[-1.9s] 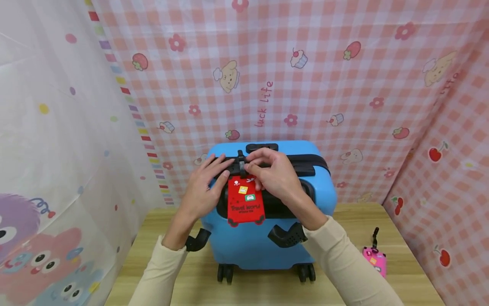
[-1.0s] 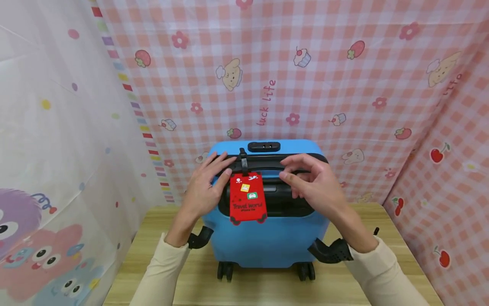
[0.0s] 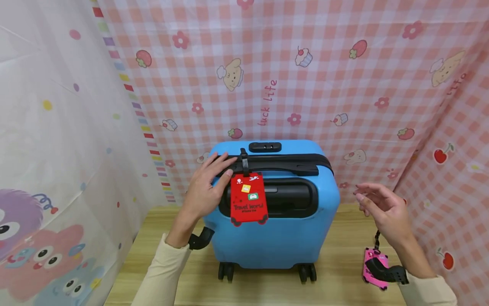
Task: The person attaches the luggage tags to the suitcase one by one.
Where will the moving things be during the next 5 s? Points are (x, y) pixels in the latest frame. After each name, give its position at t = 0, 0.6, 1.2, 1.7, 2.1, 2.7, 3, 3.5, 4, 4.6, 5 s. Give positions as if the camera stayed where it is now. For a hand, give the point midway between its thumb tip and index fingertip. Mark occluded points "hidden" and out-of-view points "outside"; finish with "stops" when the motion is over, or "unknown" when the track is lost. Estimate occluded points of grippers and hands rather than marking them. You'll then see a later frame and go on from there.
pink luggage tag: (375, 268) (375, 268) (375, 268) (373, 267) (375, 270) (370, 274) (369, 274) (361, 252) (354, 236) (352, 220) (350, 216)
right hand: (351, 191) (375, 229) (373, 251) (370, 253) (370, 252) (368, 252) (366, 252) (364, 231) (358, 213) (354, 194) (353, 187)

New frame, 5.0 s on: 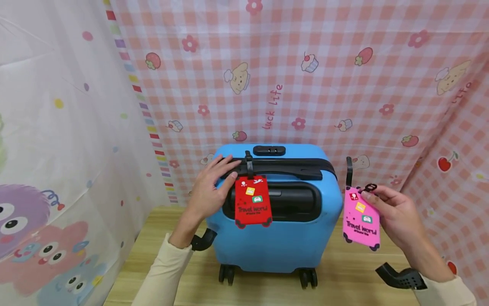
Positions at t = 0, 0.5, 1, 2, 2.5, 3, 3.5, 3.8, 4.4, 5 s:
pink luggage tag: (361, 218) (356, 223) (337, 240) (311, 219) (298, 215) (300, 215) (300, 211) (299, 210) (296, 205) (293, 201)
right hand: (357, 192) (346, 192) (320, 201) (301, 188) (294, 184) (293, 183) (292, 180) (292, 178) (290, 177) (289, 173)

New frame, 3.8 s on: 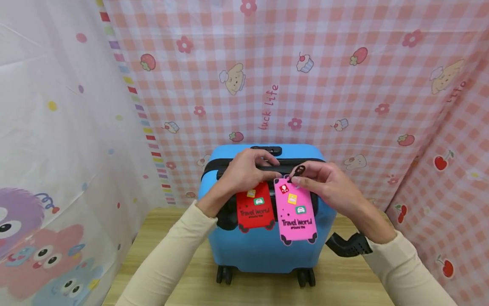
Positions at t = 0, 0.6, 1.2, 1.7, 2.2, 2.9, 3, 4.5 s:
pink luggage tag: (295, 210) (292, 206) (289, 202) (286, 202) (286, 202) stops
left hand: (277, 170) (276, 162) (274, 160) (274, 157) (276, 162) (278, 167) stops
right hand: (288, 179) (285, 177) (285, 173) (281, 174) (278, 172) (284, 164) stops

